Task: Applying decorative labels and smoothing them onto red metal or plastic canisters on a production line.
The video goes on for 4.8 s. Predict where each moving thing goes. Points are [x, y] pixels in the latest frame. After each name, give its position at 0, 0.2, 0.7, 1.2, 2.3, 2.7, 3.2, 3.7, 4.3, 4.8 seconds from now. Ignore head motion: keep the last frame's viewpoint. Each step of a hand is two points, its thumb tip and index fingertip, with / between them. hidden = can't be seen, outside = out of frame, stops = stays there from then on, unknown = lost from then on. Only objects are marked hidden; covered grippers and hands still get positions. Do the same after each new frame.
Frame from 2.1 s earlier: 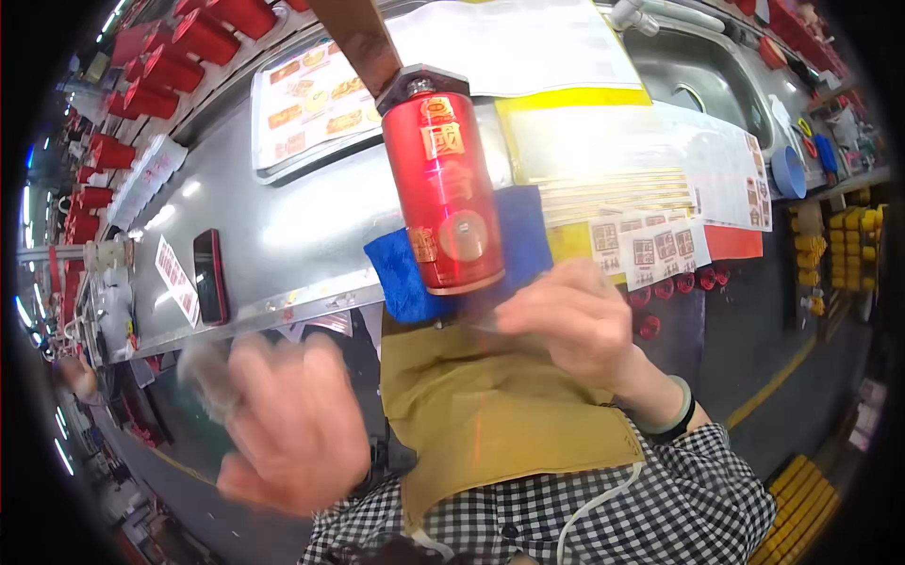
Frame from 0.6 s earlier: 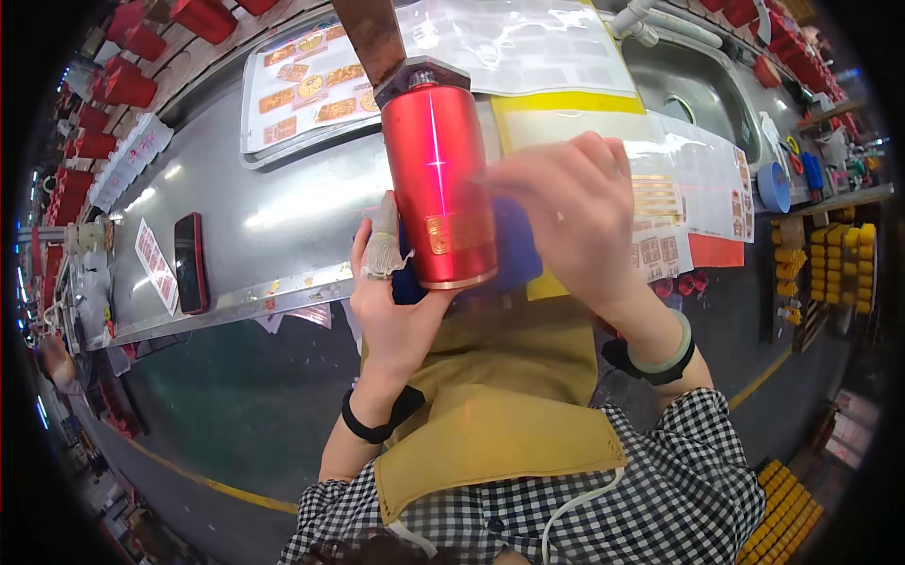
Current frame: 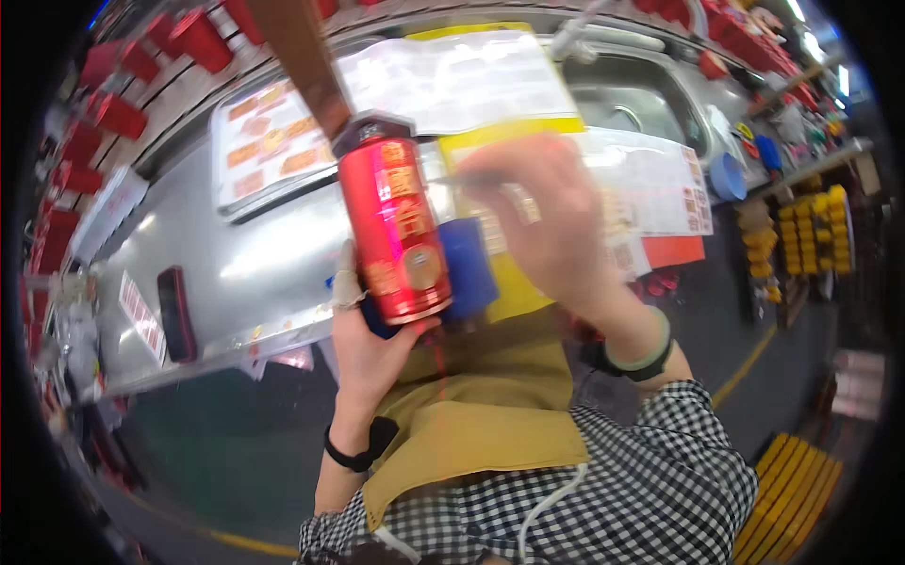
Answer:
dark scraper card: [520, 202] [512, 214] hidden hidden hidden hidden hidden hidden [497, 256] [459, 206]
small square gold decal: [622, 254] [622, 254] [622, 254] [622, 254] [622, 254] [625, 262] [680, 227] [598, 116] [398, 200] [391, 198]
left hand: [425, 308]/[354, 242] [419, 306]/[349, 234] [421, 304]/[365, 242] [420, 312]/[359, 248] [428, 308]/[347, 238] [436, 307]/[338, 232] [433, 308]/[347, 240] [439, 307]/[347, 236] [446, 310]/[341, 226] [376, 198]/[351, 170]
right hand: [476, 187]/[473, 171] [526, 194]/[503, 180] [689, 180]/[688, 167] [674, 148]/[666, 125] [638, 254]/[651, 264] [629, 269]/[630, 286] [683, 223]/[696, 225] [600, 113]/[616, 115] [432, 195]/[413, 207] [436, 195]/[438, 192]

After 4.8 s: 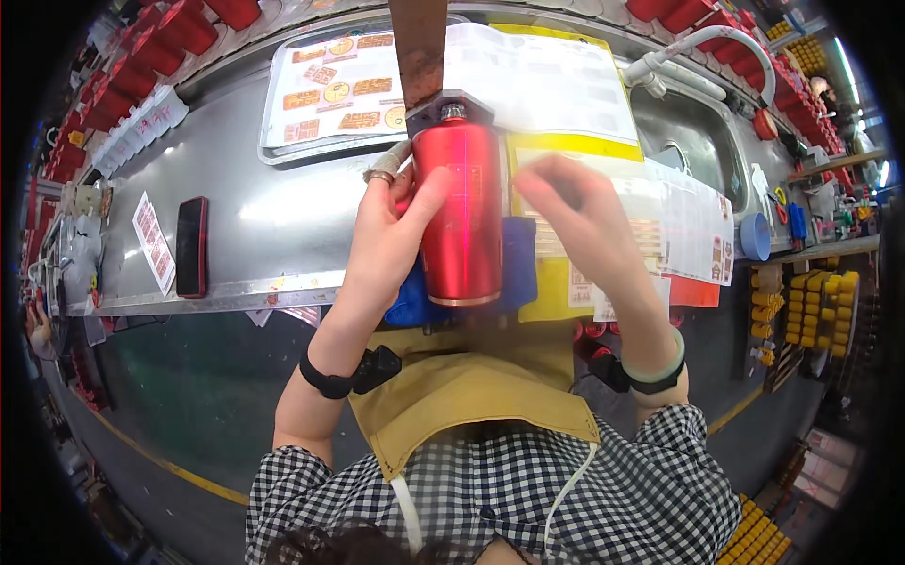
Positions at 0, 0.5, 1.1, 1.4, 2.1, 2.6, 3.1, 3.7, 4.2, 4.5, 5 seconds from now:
dark scraper card: [528, 207] [503, 161] [504, 163] [520, 161] [515, 163] [497, 272] [494, 279] [510, 261] [515, 169] stops
left hand: [450, 179]/[423, 143] [468, 219]/[430, 169] [470, 224]/[429, 166] [445, 199]/[429, 160] [468, 218]/[430, 167] [445, 205]/[429, 164] unknown
right hand: [509, 191]/[506, 188] [453, 159]/[491, 156] [456, 165]/[492, 157] [468, 155]/[494, 155] [463, 164]/[493, 162] [498, 252]/[491, 226] [492, 259]/[487, 232] [513, 238]/[506, 216] [470, 164]/[490, 156] [469, 165]/[491, 157] [498, 136]/[498, 130]

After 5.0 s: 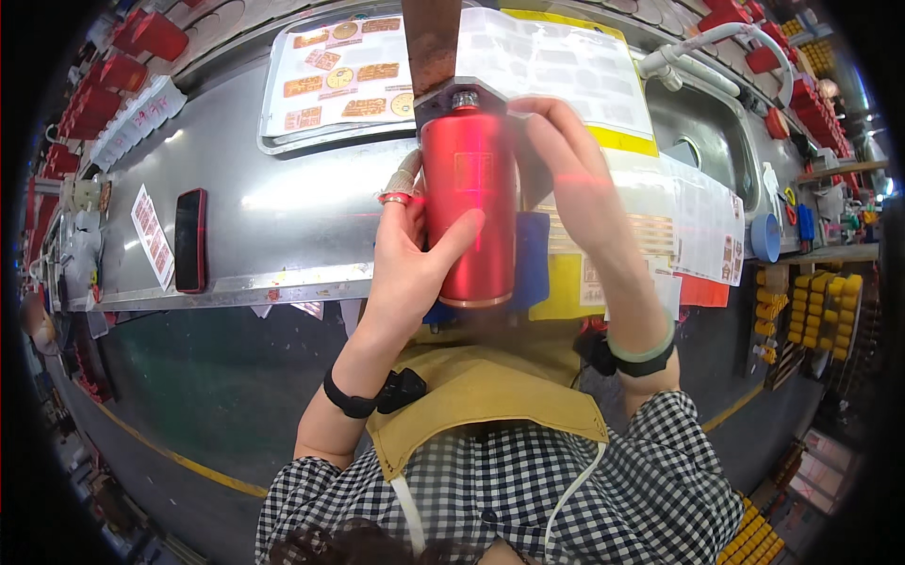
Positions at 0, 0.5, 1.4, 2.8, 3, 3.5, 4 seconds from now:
red bottle: [471, 208] [468, 205] [468, 205] [653, 305] [730, 392] [587, 372] [572, 352]
dark scraper card: [530, 167] [514, 145] hidden [720, 207] [753, 405] hidden hidden
left hand: [480, 216]/[430, 156] [419, 204]/[384, 158] [335, 205]/[362, 172] [620, 354]/[588, 224] [624, 434]/[692, 309] [552, 294]/[574, 247] [475, 298]/[485, 259]
right hand: [511, 127]/[511, 119] [514, 209]/[496, 195] [502, 313]/[485, 319] [687, 226]/[685, 190] [728, 388]/[738, 377] [582, 378]/[583, 373] [573, 352]/[577, 352]

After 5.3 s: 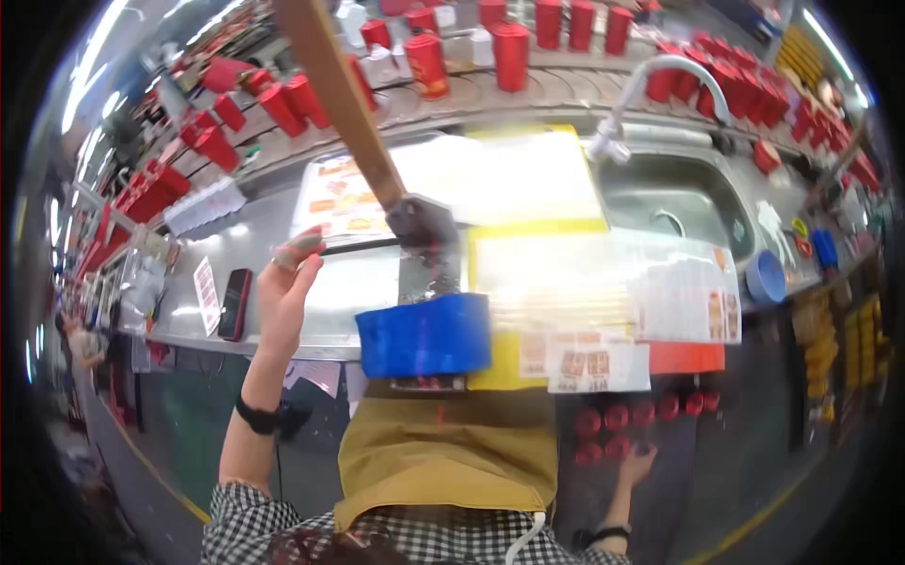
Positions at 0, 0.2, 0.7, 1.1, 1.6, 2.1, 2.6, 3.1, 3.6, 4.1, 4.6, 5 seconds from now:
red bottle: [308, 99] [308, 99] [345, 90] [289, 129] [393, 314] [414, 290] [416, 293] [414, 295] [416, 297] [414, 294] [389, 291] [391, 291]
long gold decal with round emblem: [351, 226] [351, 226] [351, 226] [351, 226] [351, 226] [351, 226] [351, 226] [351, 226] [359, 228] [359, 228] [305, 264] [377, 248]
left hand: [312, 262]/[314, 236] [299, 167]/[284, 145] [352, 76]/[319, 69] [276, 118]/[259, 103] [365, 284]/[372, 260] [392, 270]/[401, 260] [396, 286]/[401, 260] [356, 251]/[346, 221] [354, 255]/[349, 244] [344, 249]/[344, 240] [309, 270]/[319, 233] [343, 279]/[352, 213]
right hand: [631, 431]/[645, 430] [661, 437]/[672, 430] [724, 407]/[740, 392] [669, 344]/[680, 323] [393, 396]/[411, 308] [410, 365]/[440, 284] [425, 365]/[410, 298] [427, 366]/[411, 301] [426, 364]/[411, 299] [428, 364]/[411, 298] [373, 345]/[382, 281] [466, 258]/[457, 227]

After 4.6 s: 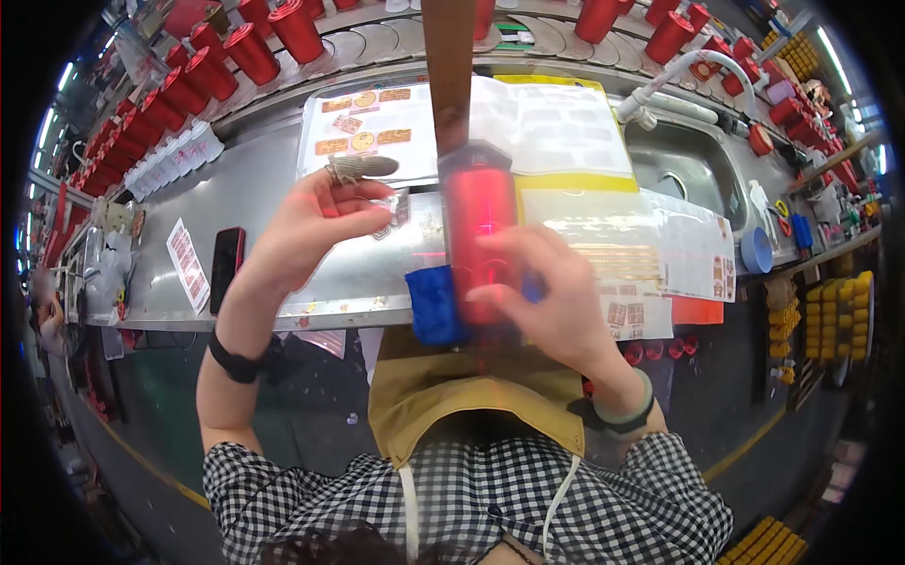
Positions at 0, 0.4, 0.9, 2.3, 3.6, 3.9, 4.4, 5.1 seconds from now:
dark scraper card: hidden [583, 227] hidden [620, 209] hidden hidden hidden [560, 327]
long gold decal with round emblem: [396, 212] [533, 204] [642, 167] [541, 202] [569, 211] stops
thin gold strip decal: hidden hidden hidden hidden hidden hidden [557, 244] [494, 331]
left hand: [382, 217]/[382, 172] [480, 234]/[476, 157] [465, 340]/[404, 244] [484, 308]/[450, 218] [465, 311]/[439, 227] [466, 312]/[438, 228] [483, 313]/[440, 235] [473, 325]/[445, 245]
right hand: [475, 303]/[488, 234] [568, 215]/[564, 184] [652, 163]/[661, 164] [582, 200]/[570, 178] [681, 241]/[689, 238] [593, 242]/[604, 240] [576, 242]/[583, 238] [528, 320]/[528, 316]

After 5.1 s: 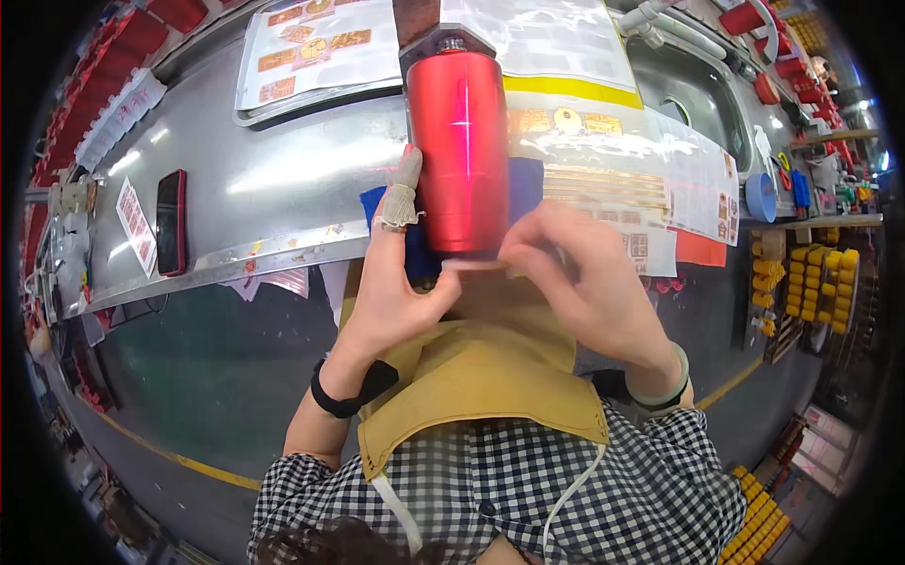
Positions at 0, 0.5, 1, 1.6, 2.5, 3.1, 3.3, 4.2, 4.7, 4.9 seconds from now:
dark scraper card: [559, 261] [546, 245] [543, 244] [540, 247] [541, 244] [552, 242] stops
thin gold strip decal: [474, 264] [471, 242] [472, 242] [469, 246] [473, 247] [480, 245] [476, 245] [490, 242] [494, 240] [476, 244]
left hand: [447, 256]/[409, 158] [448, 246]/[408, 167] [445, 242]/[407, 164] [442, 243]/[404, 167] [453, 259]/[440, 234] [447, 248]/[454, 236] [445, 246]/[436, 224] [456, 239]/[458, 232] [463, 245]/[463, 214] [447, 242]/[439, 218]
right hand: [517, 250]/[517, 245] [502, 241]/[511, 235] [495, 242]/[508, 237] [489, 244]/[502, 243] [489, 240]/[504, 241] [504, 238]/[517, 238] stops

